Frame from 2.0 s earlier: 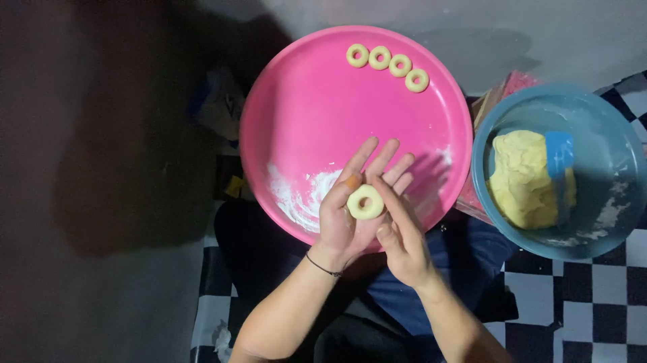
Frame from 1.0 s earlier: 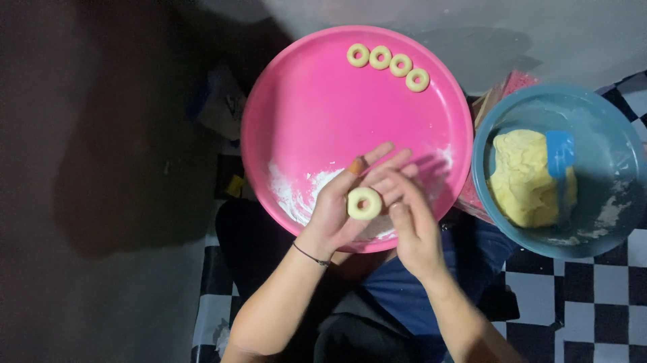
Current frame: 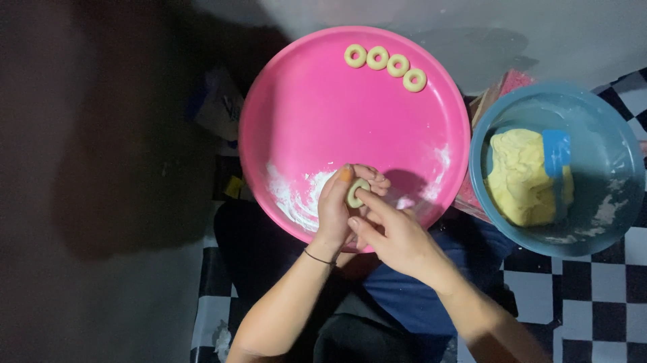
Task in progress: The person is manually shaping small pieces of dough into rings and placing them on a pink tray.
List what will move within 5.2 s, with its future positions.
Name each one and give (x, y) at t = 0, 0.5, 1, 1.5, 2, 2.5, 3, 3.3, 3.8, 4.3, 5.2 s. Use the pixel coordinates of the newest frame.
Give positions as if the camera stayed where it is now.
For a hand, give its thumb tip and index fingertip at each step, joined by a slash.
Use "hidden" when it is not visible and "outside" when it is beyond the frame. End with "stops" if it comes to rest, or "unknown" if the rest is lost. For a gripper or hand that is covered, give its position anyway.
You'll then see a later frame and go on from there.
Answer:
pale yellow dough ring: (357, 194) (354, 192) (354, 195) (356, 198) (361, 204) (359, 202) (363, 196) (360, 197) (355, 194) (368, 204) (368, 204)
left hand: (349, 170)/(371, 180) (342, 164)/(361, 183) (347, 165)/(363, 183) (352, 168)/(373, 141) (366, 175)/(392, 148) (357, 171)/(378, 143) (357, 170)/(387, 160) (356, 172)/(381, 155) (350, 171)/(366, 160) (359, 176)/(382, 148) (359, 173)/(390, 154)
right hand: (357, 225)/(350, 196) (363, 217)/(348, 194) (368, 223)/(348, 196) (375, 221)/(370, 183) (376, 229)/(368, 179) (392, 221)/(394, 184) (365, 212)/(359, 195) (362, 213)/(362, 200) (367, 212)/(360, 203) (399, 207)/(367, 181) (350, 226)/(363, 181)

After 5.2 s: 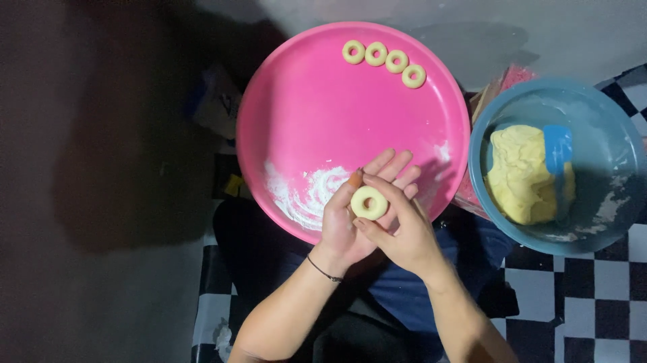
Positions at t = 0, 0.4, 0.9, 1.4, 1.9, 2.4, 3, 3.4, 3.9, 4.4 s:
left hand: (359, 172)/(391, 152) (361, 172)/(390, 150) (353, 174)/(374, 149) (358, 179)/(376, 159) (356, 168)/(380, 164) (353, 166)/(376, 168) (357, 173)/(375, 142) (366, 178)/(387, 145) (352, 167)/(374, 146) (344, 162)/(380, 154)
right hand: (350, 225)/(363, 180) (353, 225)/(367, 184) (376, 214)/(399, 180) (362, 222)/(363, 202) (367, 216)/(366, 193) (373, 217)/(365, 203) (354, 231)/(367, 184) (356, 226)/(368, 183) (368, 214)/(392, 184) (361, 214)/(366, 201)

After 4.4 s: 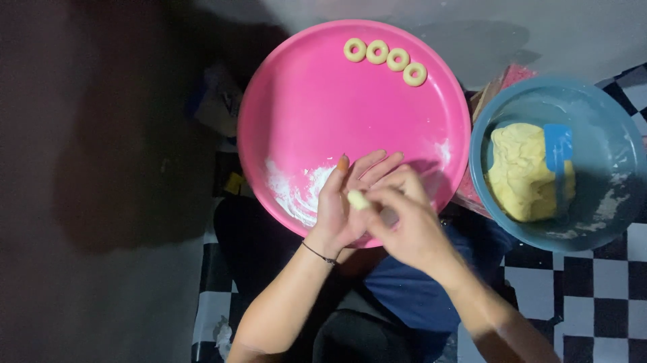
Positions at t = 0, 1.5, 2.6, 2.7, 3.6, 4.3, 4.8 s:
pale yellow dough ring: (360, 200) (365, 183) (362, 184) (360, 185) (365, 189) (371, 201) (378, 204)
left hand: (344, 159)/(380, 151) (345, 161)/(377, 149) (340, 157)/(368, 143) (336, 156)/(366, 144) (354, 162)/(381, 163) (366, 169)/(397, 146) (379, 173)/(415, 155)
right hand: (361, 211)/(366, 198) (359, 228)/(352, 188) (361, 190)/(369, 171) (355, 193)/(366, 175) (360, 203)/(364, 192) (386, 221)/(381, 184) (404, 204)/(384, 180)

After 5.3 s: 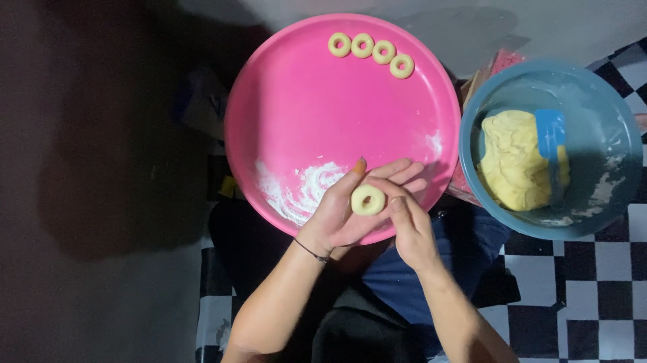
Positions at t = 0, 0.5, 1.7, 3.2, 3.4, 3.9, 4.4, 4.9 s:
pale yellow dough ring: (368, 201) (354, 193) (372, 175) (410, 127) (414, 92) (428, 75) stops
left hand: (361, 159)/(408, 159) (352, 171)/(373, 141) (323, 172)/(333, 160) (366, 149)/(359, 130) (366, 149)/(360, 129) (365, 151)/(361, 127) stops
right hand: (391, 196)/(370, 179) (388, 205)/(391, 183) (380, 193)/(375, 175) (404, 142)/(398, 128) (414, 104)/(417, 79) (412, 114)/(422, 97) (412, 107)/(425, 87) (402, 126)/(419, 107)

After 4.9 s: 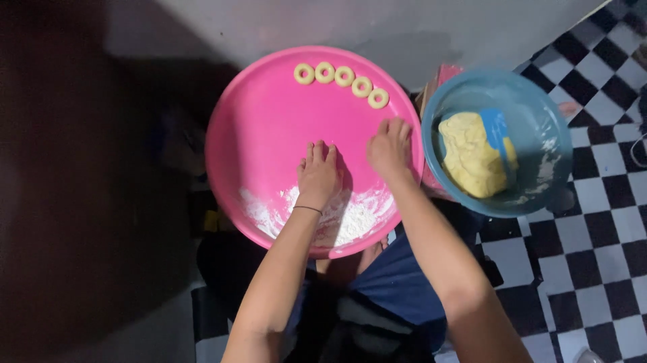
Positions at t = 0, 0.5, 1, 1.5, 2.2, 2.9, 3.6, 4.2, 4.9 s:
left hand: (340, 170)/(333, 148) (307, 130)/(345, 121) (281, 140)/(308, 111) (265, 159)/(309, 122) (348, 160)/(338, 121) (362, 147)/(382, 132) (458, 206)/(439, 189) stops
right hand: (371, 138)/(384, 120) (319, 178)/(309, 149) (334, 155)/(332, 130) (339, 156)/(338, 128) (327, 178)/(340, 130) (474, 128)/(476, 98) (429, 138)/(427, 118) (441, 148)/(442, 126) (420, 135)/(416, 118)

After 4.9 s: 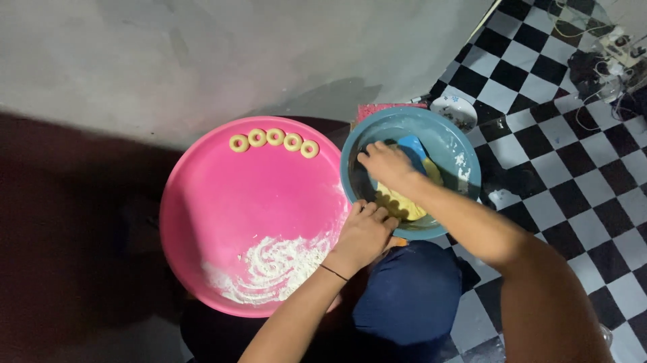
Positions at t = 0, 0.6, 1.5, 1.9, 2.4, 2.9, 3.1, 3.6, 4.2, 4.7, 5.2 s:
small piece of yellow dough: hidden hidden (325, 178) (298, 202) hidden hidden hidden (257, 229) (267, 231) (274, 233) (288, 239)
left hand: (404, 237)/(391, 225) (404, 236)/(393, 223) (313, 186)/(316, 175) (284, 221)/(282, 211) (308, 186)/(309, 176) (276, 178)/(280, 160) (243, 191)/(275, 182) (231, 204)/(261, 195) (232, 228)/(260, 200) (233, 220)/(253, 228) (274, 215)/(274, 206)
right hand: (372, 169)/(364, 155) (377, 163)/(382, 160) (323, 190)/(314, 174) (298, 209)/(292, 195) (306, 180)/(296, 184) (297, 177)/(300, 191) (269, 192)/(257, 185) (229, 202)/(213, 173) (249, 212)/(247, 181) (276, 184)/(274, 170) (269, 186)/(265, 170)

